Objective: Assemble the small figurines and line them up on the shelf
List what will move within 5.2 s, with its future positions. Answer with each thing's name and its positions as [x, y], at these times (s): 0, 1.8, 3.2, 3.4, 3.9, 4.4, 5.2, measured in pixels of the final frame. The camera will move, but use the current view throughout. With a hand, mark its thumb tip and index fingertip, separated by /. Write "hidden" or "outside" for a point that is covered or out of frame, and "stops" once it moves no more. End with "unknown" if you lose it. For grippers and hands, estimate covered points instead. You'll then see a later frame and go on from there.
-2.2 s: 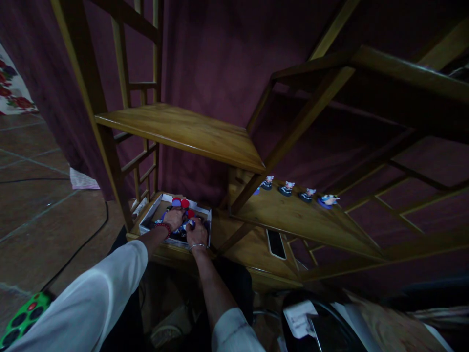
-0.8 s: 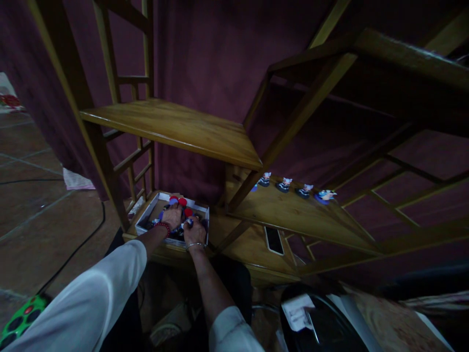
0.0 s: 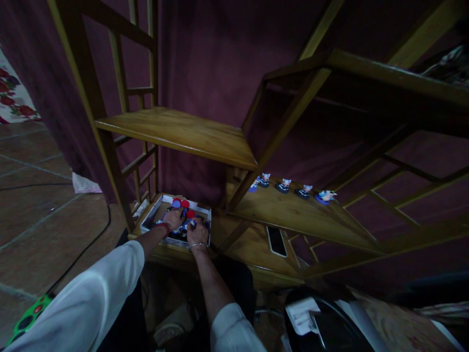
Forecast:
left hand: [184, 217]/[185, 209] [181, 223]/[187, 213] [186, 225]/[188, 216] [187, 224]/[188, 217] stops

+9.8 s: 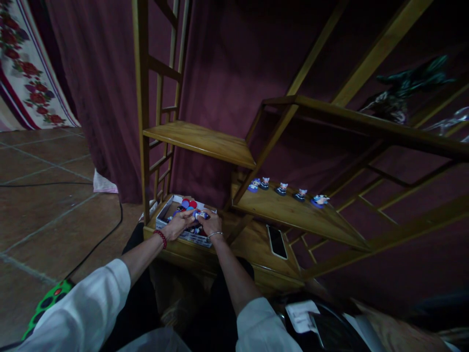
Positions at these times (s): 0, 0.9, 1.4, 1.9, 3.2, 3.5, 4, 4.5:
small white and purple figurine: [203, 214] [205, 215] [206, 217] [211, 218] [254, 231] [274, 230] [286, 226] [291, 223]
round purple figurine base: [196, 214] [196, 217] [201, 221] [208, 226] [252, 242] [271, 240] [283, 236] [289, 231]
left hand: [197, 219]/[199, 211] [194, 216]/[197, 212] [198, 219]/[200, 216] [204, 223]/[207, 219] [254, 244]/[257, 239] [272, 243]/[275, 239] [283, 238]/[285, 233] [286, 234]/[290, 227]
right hand: [199, 216]/[199, 213] [202, 217]/[200, 212] [205, 220]/[203, 212] [211, 224]/[210, 213] [254, 239]/[253, 230] [272, 242]/[270, 231] [281, 241]/[280, 228] [287, 237]/[285, 222]

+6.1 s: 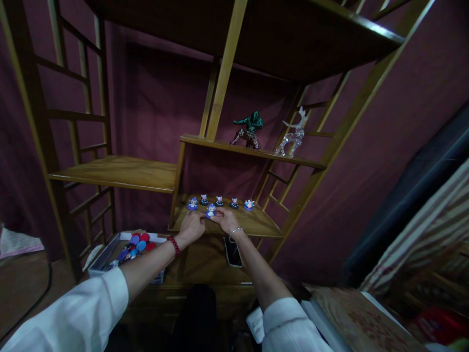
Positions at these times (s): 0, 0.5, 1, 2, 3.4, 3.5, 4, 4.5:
left hand: [202, 222]/[207, 217] [196, 218]/[193, 209] [197, 211]/[188, 196] [195, 210]/[190, 197] [194, 211]/[189, 197] [194, 211]/[189, 196] [194, 211]/[189, 198] [193, 219]/[193, 206]

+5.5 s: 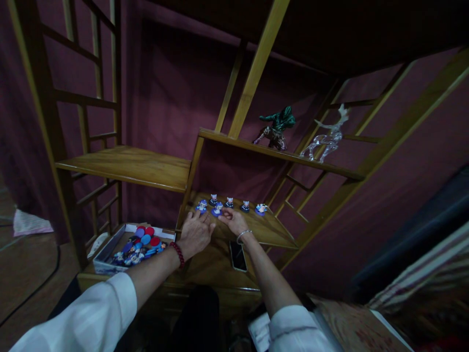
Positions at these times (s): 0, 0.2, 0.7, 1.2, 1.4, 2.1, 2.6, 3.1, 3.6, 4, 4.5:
right hand: [219, 217]/[220, 211] [219, 217]/[220, 211] [215, 216]/[217, 207] [213, 215]/[215, 206] [213, 215]/[214, 206] [214, 216]/[214, 205] [215, 216]/[214, 204] [216, 215]/[215, 204] [224, 214]/[223, 208] [228, 212]/[225, 207] [228, 212]/[224, 207]

